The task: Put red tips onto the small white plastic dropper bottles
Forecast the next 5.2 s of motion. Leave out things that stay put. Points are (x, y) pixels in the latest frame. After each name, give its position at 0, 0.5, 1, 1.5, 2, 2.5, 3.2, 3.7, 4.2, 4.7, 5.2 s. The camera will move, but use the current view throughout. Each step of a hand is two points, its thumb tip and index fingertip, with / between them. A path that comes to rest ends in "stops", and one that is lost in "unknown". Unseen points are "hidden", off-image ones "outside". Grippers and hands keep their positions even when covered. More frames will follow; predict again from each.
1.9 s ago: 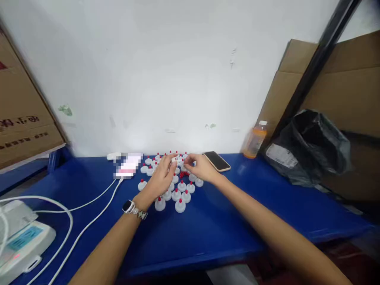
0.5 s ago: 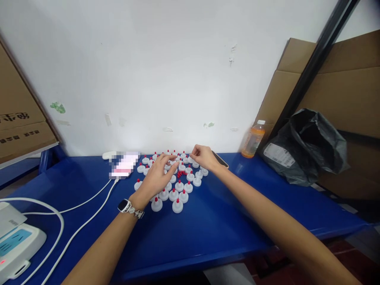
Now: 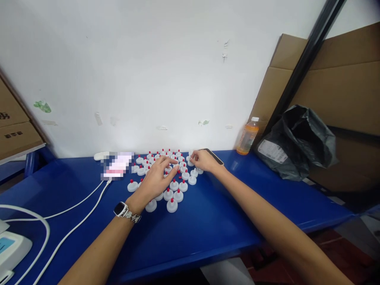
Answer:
white plastic dropper cap: (191, 162) (172, 164) (168, 164) (169, 160) (170, 161) (171, 163) (177, 155) (189, 162) hidden hidden hidden
white plastic dropper cap: (192, 180) (192, 180) (192, 180) (192, 180) (192, 180) (192, 180) (192, 180) (192, 180) (192, 182) (169, 161) (166, 164)
left hand: (179, 167)/(180, 166) (177, 166)/(177, 161) (170, 162)/(175, 158) (165, 159)/(170, 152) (167, 160)/(172, 153) (168, 160)/(175, 154) (172, 157)/(168, 145) (179, 164)/(181, 162) (183, 161)/(184, 164) (166, 159)/(168, 157) (170, 162)/(171, 163)
right hand: (192, 160)/(192, 160) (179, 159)/(176, 162) (180, 180)/(181, 180) (174, 158)/(174, 160) (176, 161)/(178, 162) (177, 159)/(180, 162) (183, 150)/(188, 152) (190, 161)/(190, 162) (191, 180)/(194, 181) (173, 162)/(174, 164) (178, 173)/(179, 171)

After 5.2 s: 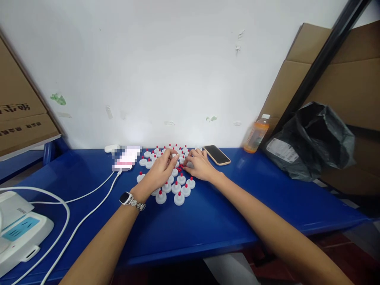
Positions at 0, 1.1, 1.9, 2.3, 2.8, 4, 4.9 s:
white plastic dropper cap: (175, 158) (181, 157) (182, 157) (182, 156) (188, 165) hidden hidden
right hand: (184, 168)/(185, 165) (186, 154)/(186, 156) (188, 154)/(188, 155) (186, 152)/(191, 157) (189, 158)/(192, 161) (185, 153)/(185, 158) (189, 157)/(189, 159)

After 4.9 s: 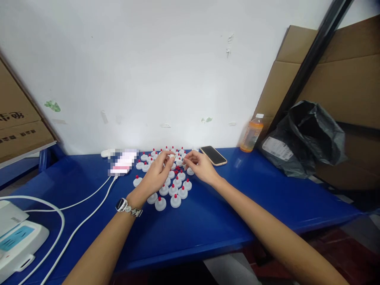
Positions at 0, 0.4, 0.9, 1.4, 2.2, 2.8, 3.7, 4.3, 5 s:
white plastic dropper cap: (172, 158) (177, 160) (174, 158) (181, 167) hidden hidden hidden hidden hidden
white plastic dropper cap: hidden hidden hidden hidden (202, 166) (177, 157) (168, 157) (174, 157) (175, 159)
small red tip: hidden hidden hidden hidden hidden hidden (178, 168) (180, 157) (178, 156)
left hand: (174, 158)/(176, 155) (176, 158)/(177, 157) (177, 154)/(177, 157) (169, 154)/(171, 154) (190, 154)/(188, 161) (178, 155)/(179, 154) (172, 156)/(174, 157) (172, 154)/(176, 156) (175, 153)/(177, 159)
right hand: (184, 159)/(184, 161) (182, 157)/(184, 160) (180, 151)/(188, 158) (181, 162)/(185, 165) (203, 163)/(202, 162) (184, 153)/(184, 157) (182, 170)/(184, 171) (180, 157)/(183, 156) (178, 155)/(184, 159)

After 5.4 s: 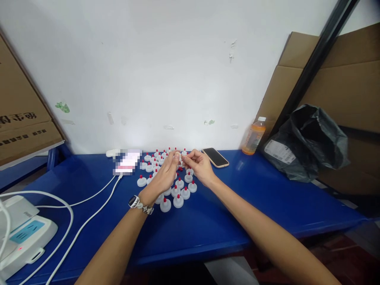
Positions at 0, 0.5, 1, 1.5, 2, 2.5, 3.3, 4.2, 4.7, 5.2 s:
white plastic dropper cap: (180, 160) (186, 174) hidden hidden hidden hidden hidden hidden hidden hidden
white plastic dropper cap: hidden hidden (200, 172) (201, 157) (167, 156) (168, 157) (174, 158) (176, 158) (192, 142) (190, 154)
small red tip: (182, 158) (185, 169) hidden hidden hidden hidden hidden hidden hidden hidden
small red tip: hidden hidden hidden hidden hidden (179, 171) (182, 161) (182, 156) (196, 139) (190, 149)
left hand: (177, 154)/(182, 155) (172, 155)/(178, 159) (194, 154)/(192, 161) (192, 158)/(191, 159) (169, 155)/(172, 150) (172, 157)/(173, 156) (177, 158)/(177, 156) (178, 156)/(178, 157) (184, 142)/(181, 138) (187, 158)/(187, 160)
right hand: (182, 156)/(187, 161) (186, 170)/(185, 172) (204, 166)/(203, 165) (202, 156)/(202, 157) (179, 163)/(179, 165) (181, 171)/(180, 173) (181, 163)/(183, 164) (183, 154)/(187, 158) (195, 139)/(197, 143) (191, 149)/(191, 151)

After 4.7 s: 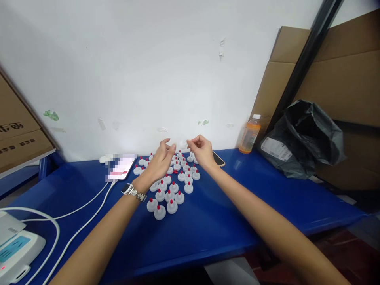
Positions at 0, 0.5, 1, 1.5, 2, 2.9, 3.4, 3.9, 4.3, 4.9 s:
white plastic dropper cap: (183, 146) (185, 157) hidden hidden hidden hidden hidden hidden hidden hidden
white plastic dropper cap: hidden hidden (184, 156) (161, 162) (168, 163) (170, 162) (167, 161) (169, 164) (180, 182) hidden
small red tip: (188, 142) (185, 151) hidden hidden hidden hidden hidden hidden hidden hidden
small red tip: hidden hidden hidden hidden hidden (177, 158) (172, 157) (172, 161) (178, 177) hidden
left hand: (174, 147)/(172, 142) (178, 162)/(179, 164) (176, 162)/(177, 158) (160, 159)/(166, 158) (165, 161)/(170, 161) (167, 161)/(171, 162) (166, 157)/(173, 158) unknown
right hand: (186, 142)/(189, 146) (185, 152)/(185, 153) (185, 152)/(187, 155) (175, 173)/(177, 173) (174, 173)/(176, 175) (176, 156)/(182, 161) (171, 156)/(179, 162) (172, 163)/(180, 167) (178, 176)/(181, 177) (198, 159)/(198, 159)

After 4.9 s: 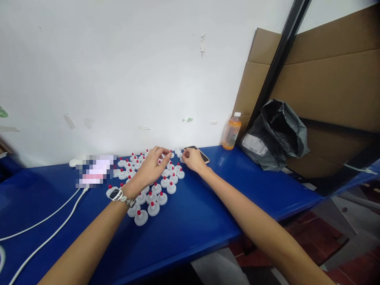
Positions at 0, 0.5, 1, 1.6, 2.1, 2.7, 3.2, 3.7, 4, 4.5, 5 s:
white plastic dropper cap: (182, 159) (140, 160) (139, 162) (147, 163) (145, 163) (159, 180) (160, 180) hidden hidden hidden hidden
white plastic dropper cap: hidden hidden hidden hidden hidden hidden hidden (178, 157) (177, 159) (153, 159) (143, 160)
small red tip: hidden hidden hidden (150, 161) (147, 161) (157, 175) (159, 173) hidden hidden hidden hidden
left hand: (171, 154)/(172, 156) (141, 158)/(146, 157) (141, 160)/(146, 160) (143, 161)/(151, 160) (141, 161)/(152, 158) (145, 162)/(152, 166) (148, 160)/(155, 166) (163, 156)/(165, 162) (158, 160)/(159, 162) (153, 159)/(156, 155) (141, 158)/(147, 161)
right hand: (183, 157)/(183, 157) (152, 164)/(154, 167) (154, 175)/(154, 177) (150, 161)/(155, 162) (145, 162)/(155, 165) (156, 175)/(156, 177) (162, 171)/(161, 170) (181, 152)/(178, 153) (178, 153)/(177, 152) (157, 155)/(159, 156) (157, 172)/(159, 170)

